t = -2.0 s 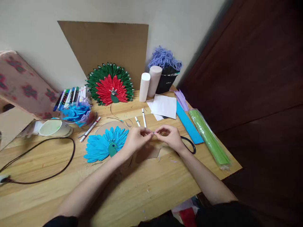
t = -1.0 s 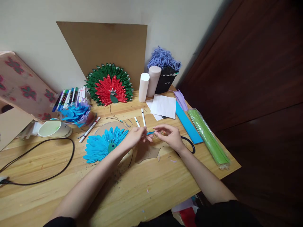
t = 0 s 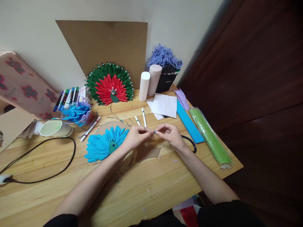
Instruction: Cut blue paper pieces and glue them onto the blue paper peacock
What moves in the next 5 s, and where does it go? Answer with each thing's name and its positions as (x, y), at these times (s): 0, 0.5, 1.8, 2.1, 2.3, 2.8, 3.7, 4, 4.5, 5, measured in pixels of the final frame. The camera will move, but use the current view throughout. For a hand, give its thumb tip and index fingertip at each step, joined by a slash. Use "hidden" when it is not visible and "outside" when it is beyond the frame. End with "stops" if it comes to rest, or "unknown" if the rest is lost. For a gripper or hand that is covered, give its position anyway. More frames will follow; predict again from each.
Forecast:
small blue paper piece: (154, 132) (153, 133) (152, 133) (153, 134) (152, 133) (153, 131) (154, 130) (154, 131) (154, 134) (78, 162)
left hand: (155, 132)/(155, 137) (153, 135)/(153, 137) (150, 136)/(150, 139) (152, 136)/(152, 136) (154, 136)/(153, 132) (154, 134)/(153, 135) (156, 131)/(153, 133) (156, 132)/(153, 135) (153, 131)/(153, 136) (75, 161)/(79, 161)
right hand: (156, 133)/(157, 131) (153, 133)/(157, 130) (155, 134)/(153, 134) (155, 134)/(155, 135) (154, 132)/(156, 133) (155, 129)/(156, 131) (155, 130)/(157, 132) (156, 129)/(157, 131) (156, 130)/(156, 134) (132, 142)/(136, 146)

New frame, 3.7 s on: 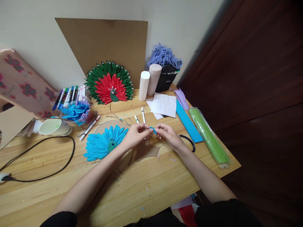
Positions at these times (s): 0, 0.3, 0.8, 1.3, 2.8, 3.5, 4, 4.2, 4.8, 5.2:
small blue paper piece: (153, 129) (153, 130) (153, 133) (77, 160) outside outside outside outside outside outside
white hot glue gun: (3, 178) (3, 178) (3, 178) (3, 178) (34, 162) (25, 177) (17, 184) (9, 189) (5, 187) outside
left hand: (155, 131)/(152, 132) (155, 131)/(152, 134) (152, 130)/(152, 136) (74, 159)/(78, 160) outside outside outside outside outside outside
right hand: (155, 129)/(156, 132) (155, 128)/(156, 130) (155, 129)/(155, 133) (131, 141)/(135, 145) outside/(1, 192) outside/(9, 206) outside/(3, 211) outside/(1, 213) outside/(6, 204) outside

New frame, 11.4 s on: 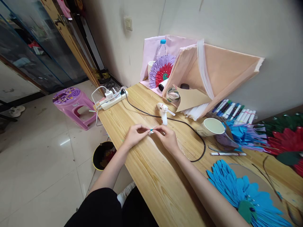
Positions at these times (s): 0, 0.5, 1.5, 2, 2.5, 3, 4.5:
small blue paper piece: (151, 130) (151, 128) (148, 126) (146, 123) stops
white hot glue gun: (163, 112) (163, 112) (163, 112) (168, 115) (166, 127) (164, 128) (158, 111)
left hand: (151, 131)/(150, 131) (150, 130)/(149, 128) (147, 125)/(146, 126) (146, 125)/(144, 125) (145, 126)/(145, 125) (145, 127)/(145, 126) (142, 126)/(142, 124)
right hand: (154, 131)/(153, 131) (156, 128)/(156, 128) (163, 120)/(168, 115) (166, 121)/(165, 125) (164, 133)/(164, 139) (163, 133)/(162, 139) (155, 118)/(157, 116)

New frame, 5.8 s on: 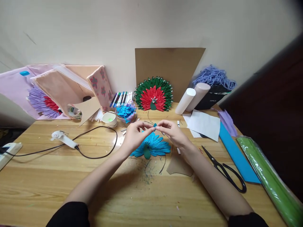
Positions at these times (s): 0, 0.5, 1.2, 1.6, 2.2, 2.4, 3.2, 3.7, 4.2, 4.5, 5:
small blue paper piece: (155, 125) (155, 128) (171, 134) (171, 135) (171, 139) (168, 140) (162, 142) stops
left hand: (155, 128)/(153, 128) (154, 129)/(153, 130) (163, 137)/(164, 136) (164, 139)/(163, 138) (162, 142)/(161, 141) stops
right hand: (155, 128)/(156, 128) (157, 126)/(156, 126) (174, 132)/(175, 134) (174, 134)/(174, 135) (173, 138)/(174, 139) (171, 138)/(172, 141) (163, 142)/(164, 143) (163, 141)/(164, 144) (164, 144)/(165, 146) (164, 143)/(165, 145) (166, 141)/(167, 143)

